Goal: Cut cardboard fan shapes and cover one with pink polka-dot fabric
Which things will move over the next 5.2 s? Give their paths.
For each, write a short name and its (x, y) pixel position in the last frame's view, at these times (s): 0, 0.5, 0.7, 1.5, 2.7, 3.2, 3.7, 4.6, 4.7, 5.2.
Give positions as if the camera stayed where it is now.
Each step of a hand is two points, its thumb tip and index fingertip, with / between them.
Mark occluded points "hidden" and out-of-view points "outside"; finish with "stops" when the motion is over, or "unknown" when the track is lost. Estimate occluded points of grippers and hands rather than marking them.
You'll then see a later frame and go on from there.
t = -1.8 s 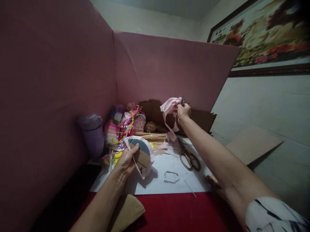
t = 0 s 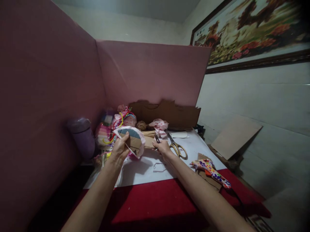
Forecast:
cardboard fan covered in pink fabric: (131, 141) (141, 143) (142, 142) (146, 142) (146, 139) (148, 139) (147, 142) stops
plain brown cardboard fan: (148, 143) hidden hidden hidden (150, 154) stops
small black thread snips: (157, 139) (155, 142) (157, 142) (161, 139) (162, 140) (164, 138) (163, 141) (168, 134) (169, 134) (163, 138)
left hand: (131, 133)/(130, 133) (140, 137)/(141, 138) (142, 137)/(142, 138) (139, 139)/(139, 139) (140, 139)/(140, 138) (142, 143)/(142, 136) (143, 145)/(145, 139) stops
right hand: (151, 141)/(153, 145) (147, 146)/(150, 149) (149, 146)/(151, 146) (155, 142)/(155, 143) (156, 142)/(157, 142) (158, 140)/(157, 139) (158, 142)/(156, 141) (163, 134)/(159, 139) (165, 133)/(160, 138) (156, 143)/(159, 145)

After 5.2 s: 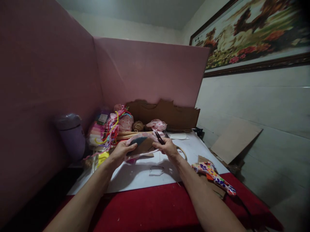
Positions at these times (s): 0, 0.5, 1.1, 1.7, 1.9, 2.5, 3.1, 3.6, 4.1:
left hand: (140, 145)/(142, 141) (140, 145)/(143, 141) (141, 147)/(143, 143) (133, 137)/(142, 140) (139, 146)/(142, 141) stops

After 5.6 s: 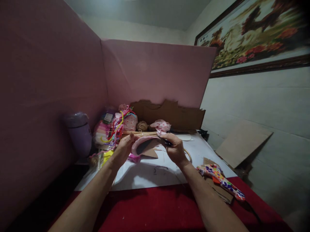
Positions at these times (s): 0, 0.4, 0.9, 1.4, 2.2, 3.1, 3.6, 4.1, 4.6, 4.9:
cardboard fan covered in pink fabric: (147, 145) (142, 156) (145, 156) (146, 152) (140, 142) (138, 140) (124, 134) (127, 133) stops
small black thread snips: (167, 142) (161, 146) (161, 147) (168, 139) (152, 148) (155, 148) (154, 153) stops
left hand: (134, 133)/(145, 137) (148, 151)/(152, 146) (150, 154)/(153, 152) (149, 150)/(151, 146) (143, 140)/(142, 131) (141, 140)/(140, 136) (123, 131)/(124, 127) (125, 132)/(127, 127) (129, 133)/(130, 127) (128, 133)/(130, 127)
right hand: (160, 141)/(157, 138) (156, 146)/(152, 144) (159, 148)/(151, 144) (161, 136)/(158, 134) (144, 154)/(150, 156) (148, 148)/(149, 151) (152, 142)/(149, 157) stops

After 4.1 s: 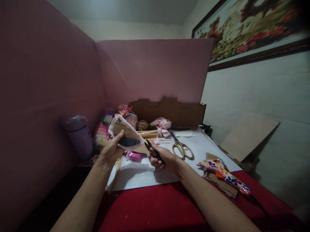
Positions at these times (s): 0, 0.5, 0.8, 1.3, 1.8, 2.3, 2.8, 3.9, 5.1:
cardboard fan covered in pink fabric: (126, 133) (128, 134) (128, 134) (128, 133) (129, 134) (129, 134) (130, 134) (130, 134) (131, 136)
left hand: (124, 132)/(125, 127) (128, 133)/(129, 127) (127, 133)/(128, 128) (127, 133)/(128, 127) (129, 133)/(129, 127) (128, 133)/(129, 127) (130, 134)/(131, 128) (129, 134)/(130, 129) (132, 135)/(132, 129)

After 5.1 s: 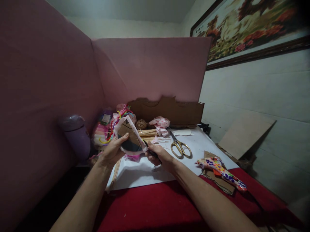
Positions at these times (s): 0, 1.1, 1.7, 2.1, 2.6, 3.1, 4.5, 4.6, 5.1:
cardboard fan covered in pink fabric: (130, 136) (132, 138) (133, 139) (133, 138) (133, 139) (133, 138) (136, 139) stops
left hand: (130, 135)/(130, 128) (133, 136)/(135, 130) (135, 136)/(136, 131) (135, 136)/(135, 133) (134, 136)/(135, 130) (134, 136)/(135, 130) (137, 138)/(139, 132) stops
right hand: (148, 140)/(147, 155) (149, 139)/(148, 155) (149, 139)/(151, 153) (149, 140)/(150, 152) (148, 139)/(149, 154) (149, 139)/(148, 152) (150, 138)/(150, 149) stops

